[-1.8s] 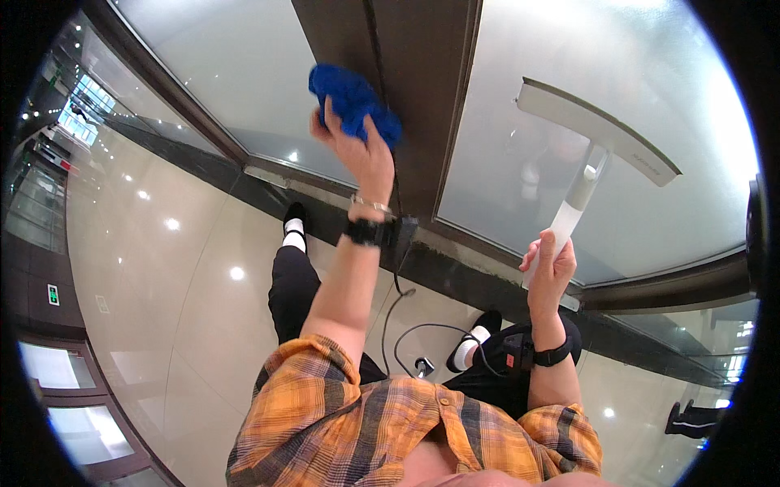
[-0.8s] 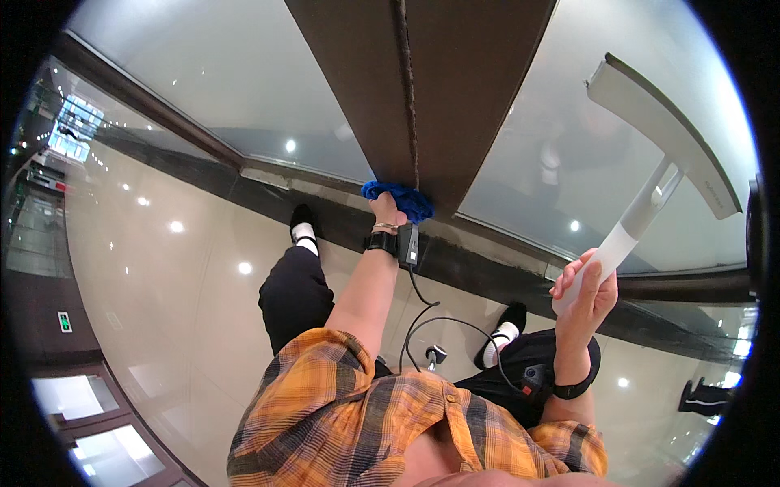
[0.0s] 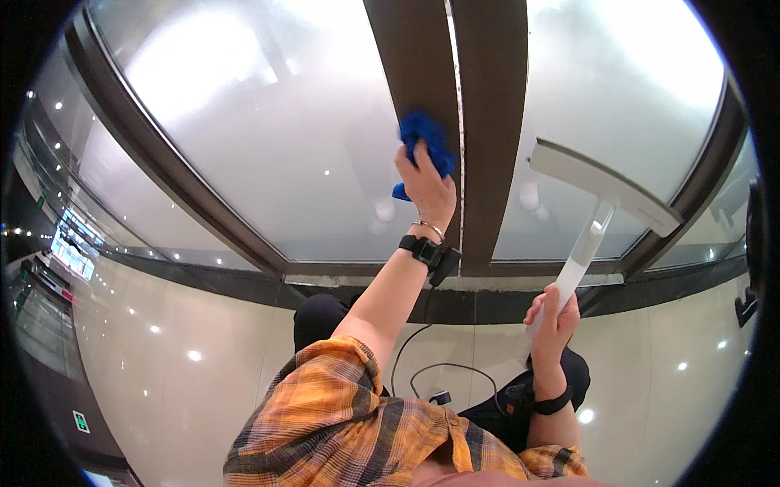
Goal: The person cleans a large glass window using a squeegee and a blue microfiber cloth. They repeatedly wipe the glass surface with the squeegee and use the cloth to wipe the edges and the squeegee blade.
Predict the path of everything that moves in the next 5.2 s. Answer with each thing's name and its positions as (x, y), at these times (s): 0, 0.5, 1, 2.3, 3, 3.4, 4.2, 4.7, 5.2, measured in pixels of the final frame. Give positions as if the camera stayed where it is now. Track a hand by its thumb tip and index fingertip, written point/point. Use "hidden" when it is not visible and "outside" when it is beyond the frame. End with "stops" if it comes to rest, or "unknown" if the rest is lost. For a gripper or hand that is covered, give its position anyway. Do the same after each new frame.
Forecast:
blue microfiber cloth: (424, 144) (443, 208) (372, 226) (338, 228) (330, 226) (325, 223) (321, 217) (314, 215) (311, 216)
white squeegee: (600, 217) (546, 222) (353, 21) (444, 140) (360, 47) outside outside (331, 121) (310, 111)
left hand: (439, 170)/(419, 139) (438, 201)/(432, 180) (367, 218)/(364, 206) (330, 218)/(326, 213) (320, 217)/(318, 214) (316, 216)/(314, 212) (313, 212)/(311, 209) (305, 210)/(303, 208) (303, 211)/(300, 207)
right hand: (554, 286)/(545, 293) (533, 281)/(539, 271) (382, 82)/(412, 76) (430, 192)/(447, 201) (361, 108)/(375, 121) (346, 31)/(356, 50) outside/(291, 7) (332, 172)/(345, 184) (323, 159)/(343, 157)

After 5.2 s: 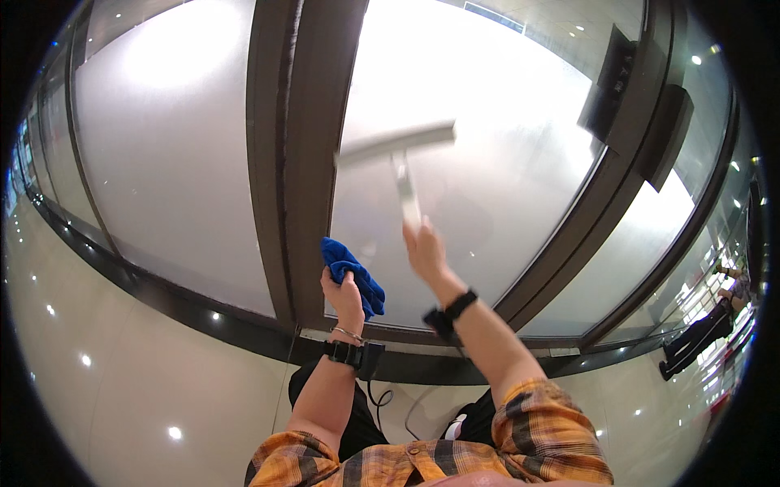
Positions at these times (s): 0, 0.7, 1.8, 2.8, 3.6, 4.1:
blue microfiber cloth: (355, 275) (350, 280) (318, 277) (315, 283) (320, 280) (333, 278)
white squeegee: (402, 170) (409, 240) (417, 196) (412, 329) (392, 327) (440, 328)
left hand: (348, 268)/(341, 262) (342, 270)/(335, 264) (310, 271)/(300, 263) (307, 276)/(300, 269) (314, 274)/(302, 266) (327, 269)/(318, 261)
right hand: (404, 225)/(416, 229) (413, 286)/(424, 288) (412, 250)/(415, 260) (418, 353)/(427, 357) (405, 349)/(416, 353) (459, 345)/(474, 346)

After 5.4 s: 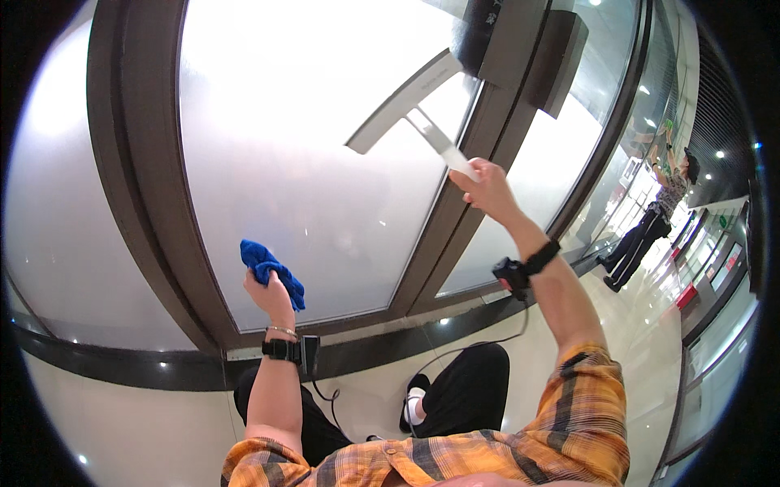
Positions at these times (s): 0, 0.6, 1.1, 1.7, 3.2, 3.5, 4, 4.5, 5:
blue microfiber cloth: (274, 272) (307, 279) (366, 316) (383, 277) (398, 292) (396, 292) (394, 296) stops
white squeegee: (422, 122) (403, 205) (373, 218) (376, 222) outside (312, 192) (283, 91) outside (213, 106)
left hand: (270, 269)/(254, 264) (303, 276)/(287, 263) (360, 282)/(368, 275) (382, 266)/(365, 264) (331, 43)/(315, 65) (322, 237)/(312, 247) (294, 145)/(281, 159) (242, 29)/(230, 47) (221, 161)/(216, 175)
right hand: (451, 171)/(461, 179) (397, 245)/(393, 260) (363, 264)/(360, 269) (382, 268)/(379, 259) (419, 268)/(419, 259) (416, 267)/(415, 258) (413, 269)/(411, 261) stops

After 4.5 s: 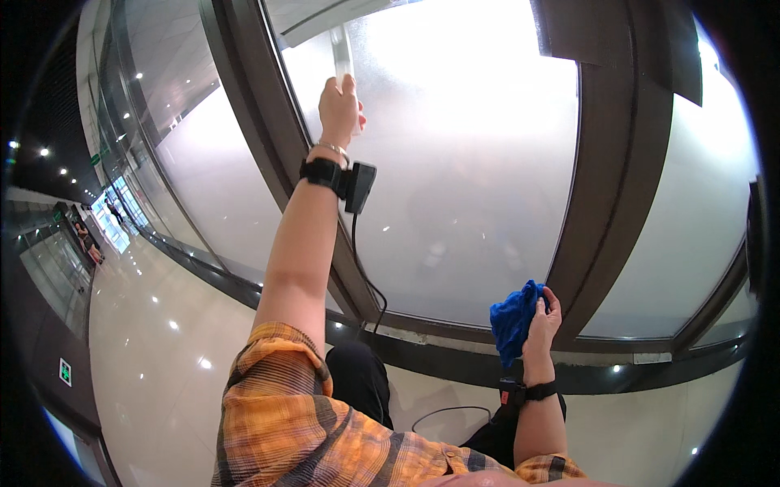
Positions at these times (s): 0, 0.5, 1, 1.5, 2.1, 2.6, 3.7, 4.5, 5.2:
white squeegee: (340, 39) (357, 132) (404, 206) (375, 137) (379, 100) (353, 101) (402, 238) (387, 146) (392, 125)
left hand: (352, 77)/(354, 89) (367, 173)/(368, 183) (412, 247)/(410, 253) (390, 180)/(391, 187) (397, 144)/(395, 154) (368, 145)/(367, 157) (418, 272)/(416, 275) (402, 190)/(402, 200) (410, 176)/(407, 188)

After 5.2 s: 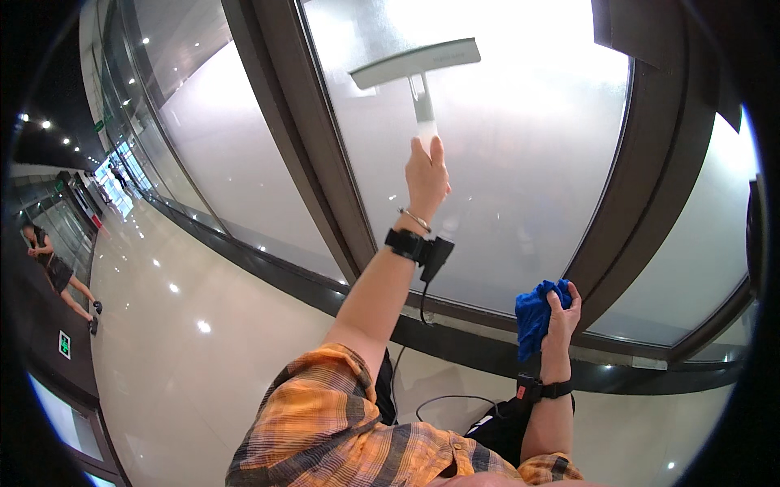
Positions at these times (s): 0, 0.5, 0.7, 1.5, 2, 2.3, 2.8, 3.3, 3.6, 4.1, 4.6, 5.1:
white squeegee: (420, 91) (430, 117) (427, 106) (398, 170) (389, 112) (435, 219) (468, 193) (449, 60) (492, 188) (477, 185) (425, 58) (505, 83)
left hand: (437, 148)/(432, 161) (444, 177)/(438, 183) (448, 162)/(443, 172) (410, 212)/(409, 218) (405, 159)/(408, 174) (445, 249)/(445, 255) (470, 230)/(466, 237) (473, 114)/(472, 136) (494, 227)/(486, 236) (478, 220)/(471, 229) (446, 113)/(440, 128) (497, 142)/(476, 146)

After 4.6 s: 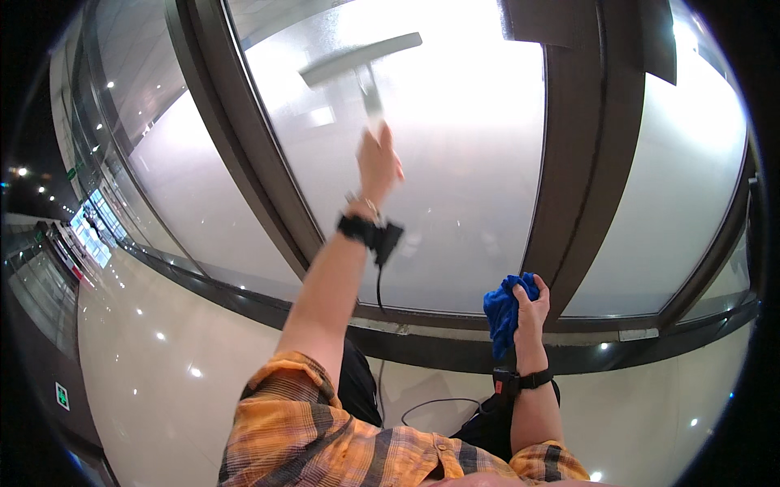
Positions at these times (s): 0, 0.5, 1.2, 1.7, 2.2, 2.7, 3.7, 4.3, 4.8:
blue microfiber cloth: (506, 312) (505, 310) (505, 309) (506, 309) (508, 308) (504, 312) (454, 281) (413, 279) (409, 282)
white squeegee: (368, 83) (445, 95) (509, 170) (408, 205) (387, 212) (454, 215) (435, 240) (467, 108) (438, 83)
left hand: (393, 132)/(390, 147) (443, 151)/(425, 158) (465, 193)/(452, 178) (374, 232)/(364, 220) (360, 235)/(350, 224) (412, 239)/(399, 227) (453, 284)/(458, 286) (408, 261)/(411, 259) (400, 265)/(402, 262)
right hand: (516, 285)/(533, 275) (516, 286)/(534, 276) (514, 287)/(531, 277) (514, 287)/(533, 278) (513, 288)/(534, 278) (513, 288)/(531, 279) (449, 318)/(462, 285) (458, 193)/(464, 203) (431, 161)/(439, 183)

